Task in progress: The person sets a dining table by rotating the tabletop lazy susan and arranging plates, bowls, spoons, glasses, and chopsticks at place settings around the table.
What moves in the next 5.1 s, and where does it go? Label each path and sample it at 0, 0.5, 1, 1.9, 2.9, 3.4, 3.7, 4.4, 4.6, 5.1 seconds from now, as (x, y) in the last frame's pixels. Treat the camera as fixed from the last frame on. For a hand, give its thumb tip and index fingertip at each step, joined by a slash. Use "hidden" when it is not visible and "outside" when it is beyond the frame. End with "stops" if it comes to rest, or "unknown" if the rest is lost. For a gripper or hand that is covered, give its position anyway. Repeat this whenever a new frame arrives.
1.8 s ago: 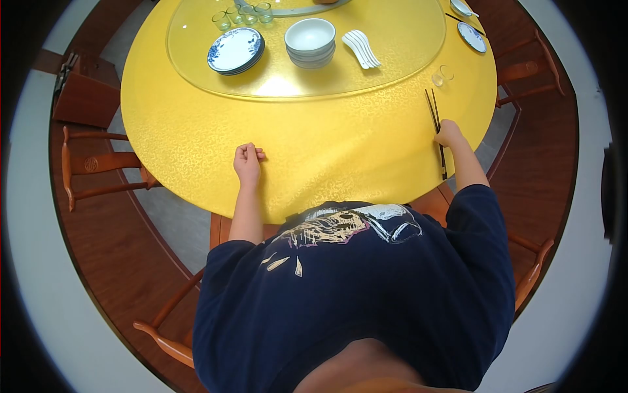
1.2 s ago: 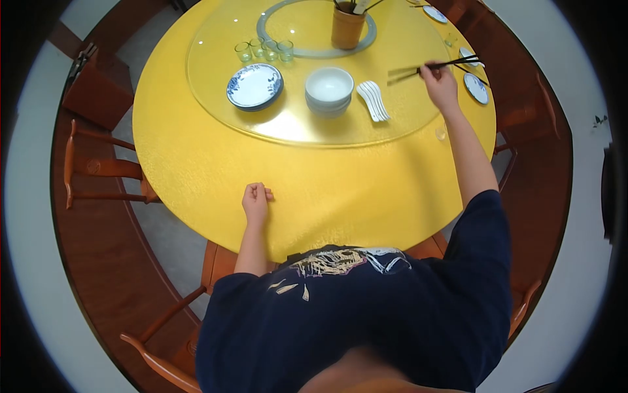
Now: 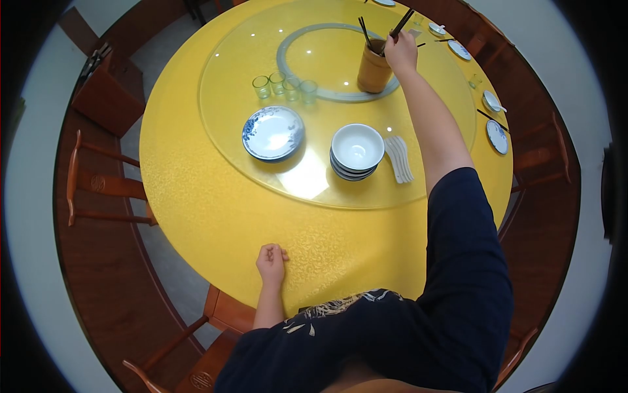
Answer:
pair of black chopsticks: (397, 29) (392, 42) hidden hidden hidden hidden hidden hidden hidden hidden
small clear glass: (466, 194) (466, 194) (466, 194) (466, 191) (319, 107) (312, 106) stops
left hand: (277, 247)/(278, 248) (277, 247)/(278, 248) (278, 247)/(280, 249) (277, 245)/(278, 247) (280, 248)/(280, 248) (281, 248)/(281, 250) (282, 248)/(282, 250) (284, 241)/(285, 240) (283, 215)/(287, 215) (293, 177)/(299, 180)
right hand: (390, 36)/(394, 34) (395, 65)/(404, 60) (498, 185)/(503, 183) (460, 186)/(476, 181) (318, 115)/(325, 99) (304, 112)/(319, 89) (306, 115)/(326, 84) (442, 315)/(439, 318) (381, 347)/(380, 349) (370, 356)/(368, 357)

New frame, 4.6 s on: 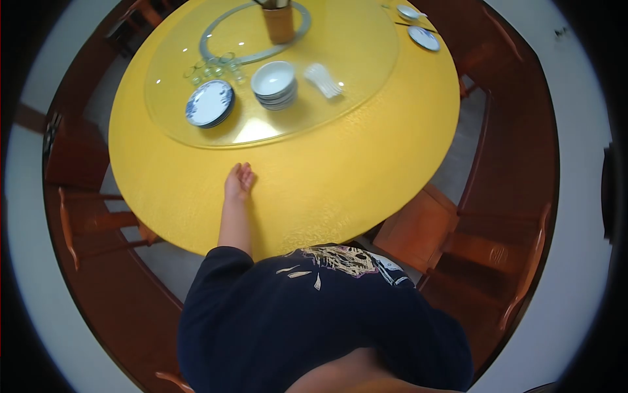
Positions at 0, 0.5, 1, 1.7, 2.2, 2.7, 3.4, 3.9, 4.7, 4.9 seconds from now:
round glass lazy susan: (267, 54) (264, 51) (260, 48) (257, 49) (257, 55) (247, 50) (224, 57) (231, 49) stops
left hand: (237, 165)/(242, 164) (238, 133)/(244, 133) (235, 131)/(243, 132) (242, 132)/(249, 135) (241, 136)/(247, 139) (249, 129)/(255, 133) (259, 117)/(267, 120) (236, 128)/(244, 129) (259, 107)/(265, 105) (263, 106)/(269, 104)
right hand: (394, 275)/(395, 278) (386, 288)/(385, 290) (397, 309)/(397, 311) (395, 192)/(393, 192) (368, 165)/(373, 174) (349, 172)/(352, 182) (368, 186)/(366, 189) (423, 133)/(420, 139) (462, 123)/(457, 124) (444, 69)/(440, 71)

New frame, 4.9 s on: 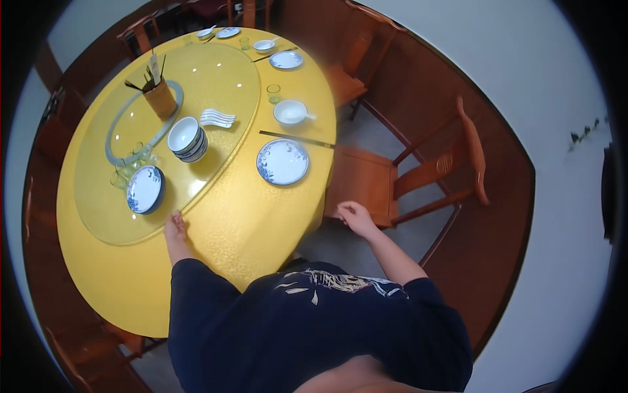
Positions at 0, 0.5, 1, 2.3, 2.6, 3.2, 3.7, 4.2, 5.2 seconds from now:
round glass lazy susan: (162, 138) (159, 135) (149, 133) (157, 137) stops
white ceramic spoon: (299, 115) (299, 115) (299, 115) (299, 115) (299, 115) (288, 111) (234, 87) (214, 97) (218, 105)
right hand: (341, 208)/(339, 207) (315, 143)/(314, 138) (313, 146)/(314, 142) unknown

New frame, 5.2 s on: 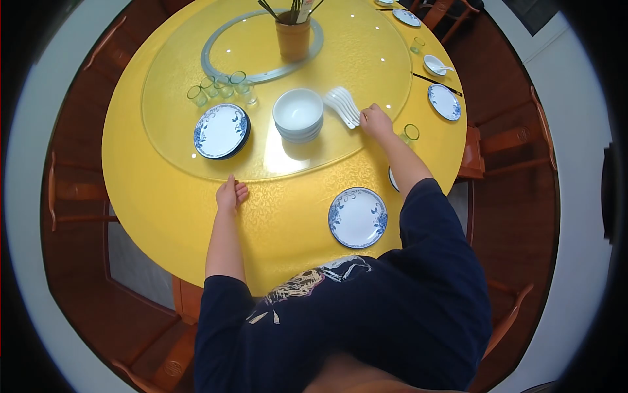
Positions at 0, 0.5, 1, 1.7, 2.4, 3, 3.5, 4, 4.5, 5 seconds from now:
small white bowl: (394, 179) (394, 179) (406, 175) (302, 98) (288, 78) (285, 86) stops
blue and white plate: (357, 218) (357, 218) (357, 218) (357, 218) (357, 218) (357, 218) (357, 218) (339, 212) (223, 152) (217, 138)
right hand: (364, 115)/(364, 115) (423, 148)/(428, 143) (417, 186)/(414, 193) (342, 96)/(340, 103) (314, 75)/(318, 81) (307, 88)/(312, 91) (370, 146)/(376, 150) (367, 221)/(365, 227) (252, 158)/(252, 166) (242, 142)/(242, 151)

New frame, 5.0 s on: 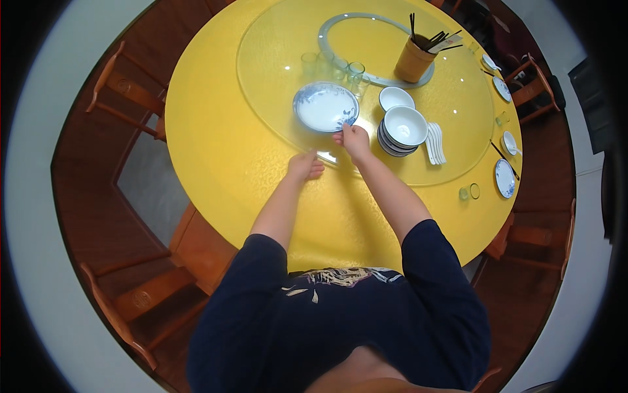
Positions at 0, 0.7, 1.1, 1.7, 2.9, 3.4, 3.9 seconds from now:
small green-tinted glass: (470, 193) (470, 193) (470, 193) (478, 174) (306, 71) stops
left hand: (315, 149)/(317, 158) (313, 150)/(316, 159) (313, 149)/(316, 158) (313, 150)/(314, 159) (334, 161)/(328, 169) stops
right hand: (344, 123)/(338, 131) (402, 189)/(398, 202) (470, 193)/(491, 189) (472, 173)/(486, 166) (306, 81)/(310, 65) (303, 82)/(314, 71) (312, 102)/(317, 88)

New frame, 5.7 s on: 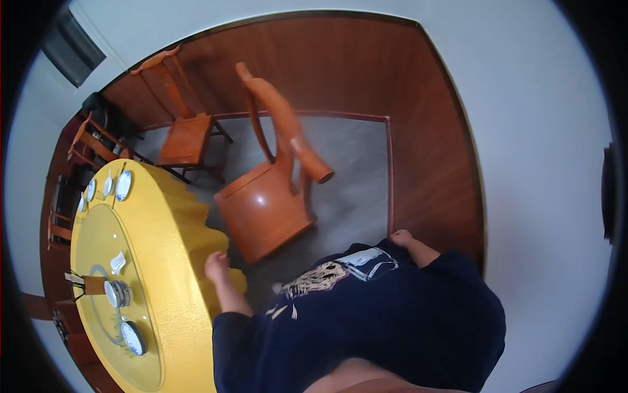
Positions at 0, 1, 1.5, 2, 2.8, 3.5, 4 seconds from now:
left hand: (212, 257)/(215, 258) (300, 191)/(300, 196) (321, 182)/(323, 187) (332, 162)/(333, 167) (284, 128)/(289, 128) (145, 202)/(147, 205) (138, 287)/(142, 286)
right hand: (385, 239)/(387, 242) (414, 175)/(414, 177) (398, 96)/(397, 98) (305, 76)/(307, 79) (231, 97)/(233, 97) (146, 149)/(149, 153) (123, 186)/(127, 186)

